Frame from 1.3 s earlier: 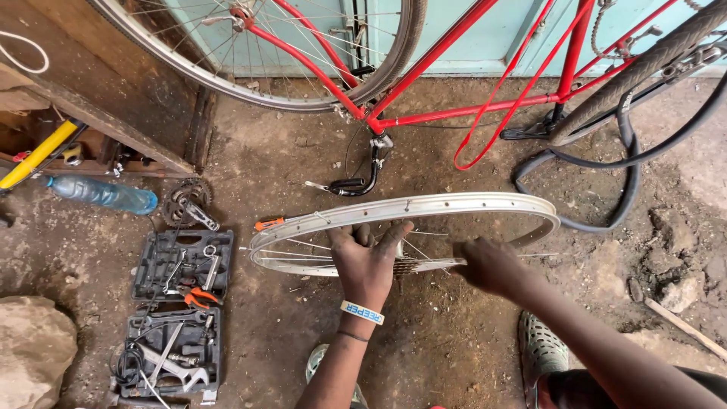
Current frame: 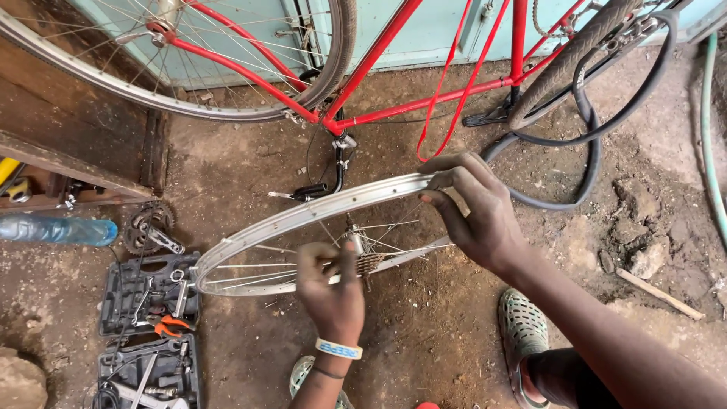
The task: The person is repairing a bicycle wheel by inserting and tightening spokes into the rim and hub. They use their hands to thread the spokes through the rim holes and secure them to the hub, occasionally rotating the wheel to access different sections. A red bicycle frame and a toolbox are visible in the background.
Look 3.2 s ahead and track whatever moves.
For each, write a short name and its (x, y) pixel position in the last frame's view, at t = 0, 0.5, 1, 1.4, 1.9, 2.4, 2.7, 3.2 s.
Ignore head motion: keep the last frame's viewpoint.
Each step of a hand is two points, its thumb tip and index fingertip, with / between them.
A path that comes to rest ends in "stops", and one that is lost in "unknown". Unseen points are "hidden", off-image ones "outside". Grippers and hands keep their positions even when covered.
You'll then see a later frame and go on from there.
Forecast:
silver bicycle wheel without tire: (343, 236) (346, 237) (355, 238) (359, 253) (352, 252) (347, 257) (344, 257) (345, 266)
small silver wrench: (335, 278) (324, 276) (312, 273) (313, 275) (320, 282) (325, 277) (300, 283) hidden
left hand: (353, 247)/(339, 252) (372, 248)/(381, 246) (341, 242)/(337, 212) (347, 240)/(339, 215) (359, 245)/(336, 214) (349, 240)/(333, 213) (321, 238)/(329, 225) (338, 245)/(341, 239)
right hand: (424, 193)/(429, 192) (384, 245)/(397, 222) (419, 288)/(398, 276) (384, 301)/(380, 280) (371, 288)/(372, 266) (366, 283)/(373, 259) (356, 283)/(360, 268) (365, 285)/(363, 262)

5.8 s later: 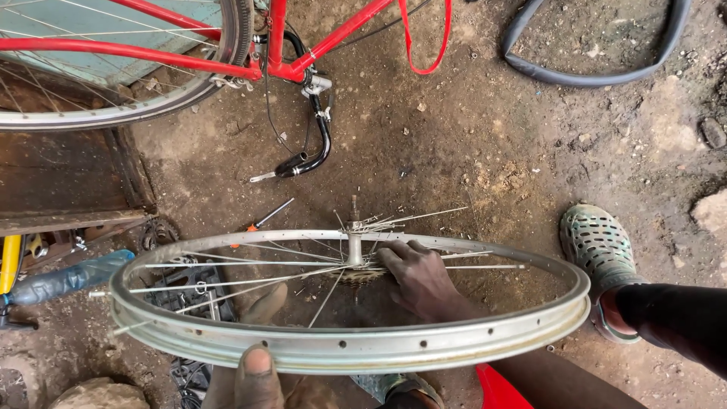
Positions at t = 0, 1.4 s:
right hand: (390, 278)/(381, 255) (388, 289)/(385, 287)

